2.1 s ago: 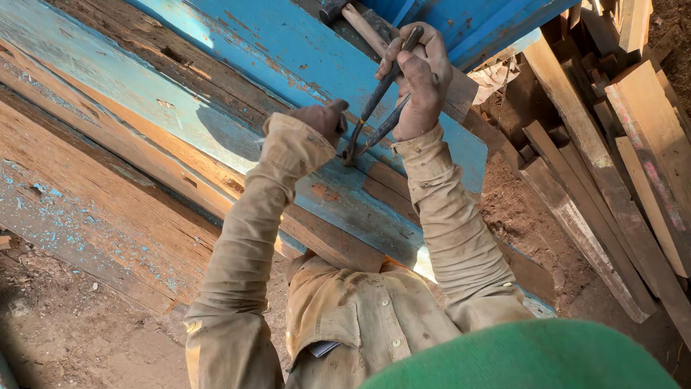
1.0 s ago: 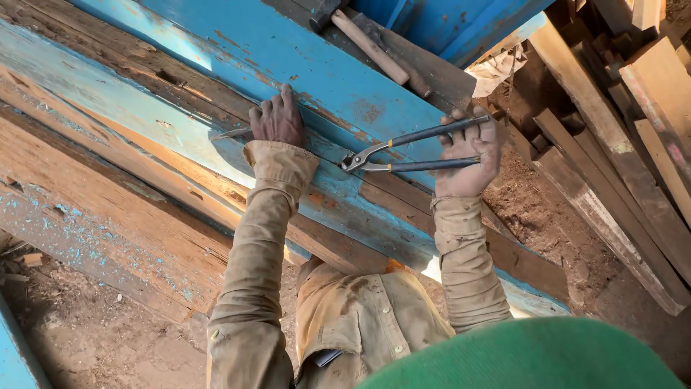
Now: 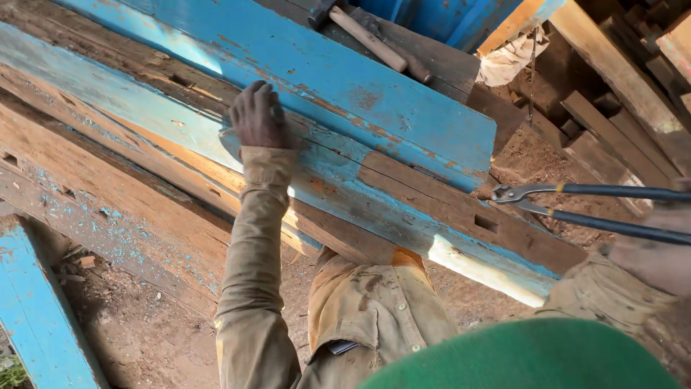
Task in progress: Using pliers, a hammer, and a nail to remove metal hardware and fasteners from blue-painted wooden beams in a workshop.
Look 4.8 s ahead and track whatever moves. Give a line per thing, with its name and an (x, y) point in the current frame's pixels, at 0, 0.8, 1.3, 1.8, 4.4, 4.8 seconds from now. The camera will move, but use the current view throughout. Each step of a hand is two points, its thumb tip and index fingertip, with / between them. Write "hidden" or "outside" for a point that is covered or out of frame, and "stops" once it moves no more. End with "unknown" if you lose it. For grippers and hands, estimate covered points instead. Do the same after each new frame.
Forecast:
pincer pliers with dark blue handles: (578, 202) (459, 52) (421, 40) (429, 70) (417, 68) (417, 68)
large nail-like steel punch: (229, 131) (291, 309) (343, 332) (236, 273) (24, 57) (38, 151)
long worn blue beam with mortise holes: (292, 162) (292, 162) (292, 162) (292, 162) (177, 128) (265, 178)
left hand: (273, 98)/(269, 86) (279, 334)/(270, 331) (344, 321)/(339, 323) (238, 257)/(236, 255) (26, 55)/(12, 30) (70, 130)/(63, 119)
right hand: outside (464, 83)/(481, 82) (435, 65)/(449, 46) (441, 110)/(447, 90) (349, 212)/(361, 196) (337, 193)/(353, 182)

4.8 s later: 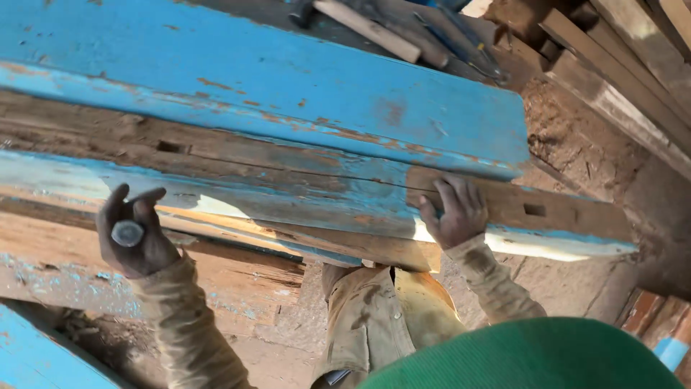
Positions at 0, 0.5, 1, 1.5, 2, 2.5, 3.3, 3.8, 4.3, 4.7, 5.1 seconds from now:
large nail-like steel punch: (127, 232) (290, 299) (423, 291) (441, 268) (430, 258) (460, 237) hidden hidden hidden hidden (482, 273)
long worn blue beam with mortise holes: (313, 189) (338, 181) (338, 181) (338, 181) (338, 181) (381, 173) (366, 171) (355, 174) (353, 168) (358, 187) (355, 182)
left hand: (153, 200)/(137, 190) (306, 274)/(297, 261) (440, 278)/(433, 267) (455, 264)/(453, 261) (442, 252)/(441, 248) (462, 229)/(463, 228) (474, 224)/(482, 220) (468, 246)/(482, 237) (494, 224)/(514, 209) (506, 250)/(531, 231) (483, 263)/(492, 259)
right hand: (424, 200)/(438, 185) (411, 304)/(409, 278) (523, 306)/(521, 292) (596, 291)/(598, 275) (613, 271)/(629, 240) (603, 238)/(602, 186) (589, 238)/(587, 186) (591, 237)/(587, 184) (608, 233)/(587, 180) (600, 201)/(554, 186) (601, 198)/(563, 184)

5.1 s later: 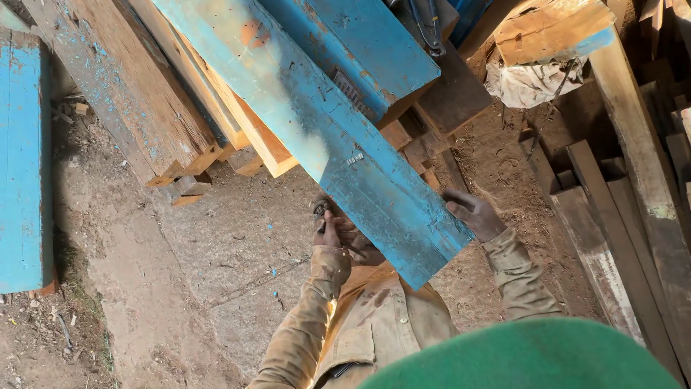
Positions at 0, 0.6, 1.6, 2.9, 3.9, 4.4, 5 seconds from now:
large nail-like steel punch: (322, 221) (247, 168) (305, 130) (309, 69) (300, 79) (295, 73) (293, 83)
long worn blue beam with mortise holes: (318, 128) outside stops
left hand: (328, 212)/(341, 222) (264, 170)/(266, 165) (296, 142)/(320, 100) (274, 82)/(284, 84) (292, 88)/(303, 90) (288, 86)/(300, 89) (292, 93)/(299, 94)
right hand: (451, 208)/(442, 194) (446, 182)/(454, 172) (292, 133)/(316, 126) (312, 52)/(333, 49) (281, 63)/(301, 46) (265, 52)/(291, 46) (293, 50)/(278, 73)

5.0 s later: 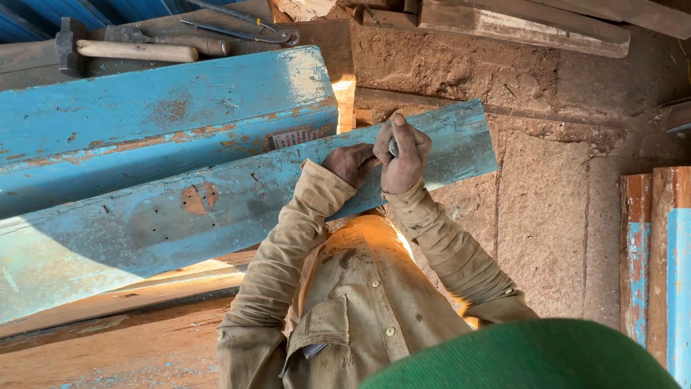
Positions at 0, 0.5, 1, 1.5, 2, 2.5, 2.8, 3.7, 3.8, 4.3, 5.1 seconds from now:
large nail-like steel punch: (391, 148) (373, 149) (386, 149) (380, 153) (375, 147) hidden hidden hidden hidden (380, 138) (430, 142)
left hand: (376, 161)/(379, 156) (373, 163)/(375, 161) (372, 164)/(370, 155) (371, 166)/(373, 158) (369, 164)/(373, 155) (363, 158)/(363, 148) (371, 158)/(372, 143) (374, 158)/(373, 148) (370, 158)/(370, 149) (371, 153)/(367, 142) (360, 165)/(356, 153)
right hand: (401, 119)/(391, 154) (381, 140)/(377, 153) (374, 153)/(391, 141) (377, 165)/(382, 138) (374, 158)/(384, 140) (374, 156)/(379, 139) (380, 155)/(388, 143) (384, 149)/(392, 137) (377, 148)/(389, 133) (375, 151)/(392, 133) (417, 142)/(432, 133)

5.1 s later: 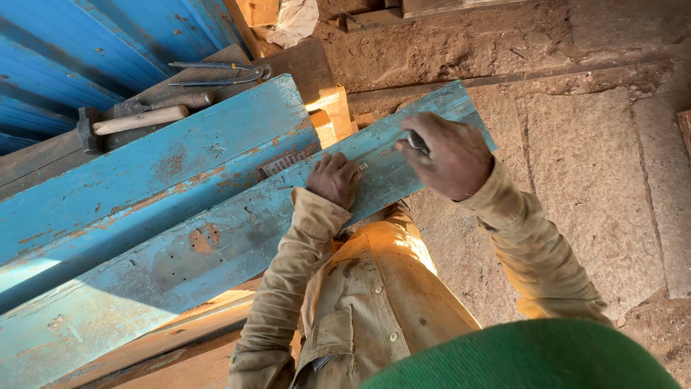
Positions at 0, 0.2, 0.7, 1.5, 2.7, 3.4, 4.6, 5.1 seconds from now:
pincer pliers with dark blue handles: (229, 73) (229, 73) (229, 73) (229, 73) (229, 73) (253, 70) outside outside
large nail-like steel punch: (410, 143) (427, 156) (446, 170) (466, 136) (344, 209) (197, 228) hidden hidden
left hand: (360, 176)/(354, 165) (364, 171)/(360, 167) (402, 236)/(408, 225) (414, 258)/(422, 244) (333, 221)/(330, 213) (202, 237)/(196, 237) unknown
right hand: (398, 146)/(410, 134) (428, 157)/(437, 143) (447, 169)/(457, 154) (473, 134)/(486, 124) (399, 187)/(400, 175) (300, 80)/(299, 50) (578, 4)/(558, 1) (530, 36)/(521, 2)

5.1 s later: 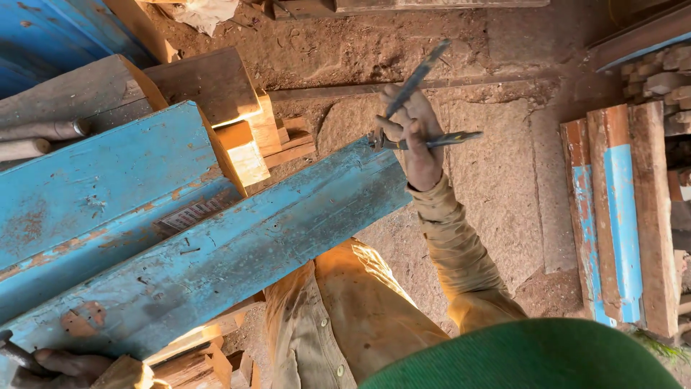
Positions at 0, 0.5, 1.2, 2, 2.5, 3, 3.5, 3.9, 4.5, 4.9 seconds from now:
pincer pliers with dark blue handles: (410, 119) (400, 113) (347, 169) (364, 136) (236, 198) (224, 216) (256, 180) (250, 187) (72, 311) outside
large nail-like steel punch: hidden hidden (34, 337) (27, 344) (49, 307) (44, 313) (48, 316) (46, 312) (55, 316) (55, 325)
right hand: (418, 124)/(410, 83) (407, 102)/(390, 89) (392, 122)/(383, 104) (461, 86)/(444, 41) (362, 118)/(334, 66) (363, 107)/(337, 107) (374, 86)/(351, 85) (371, 87)/(347, 86) (225, 189)/(187, 134) (168, 280)/(144, 200)

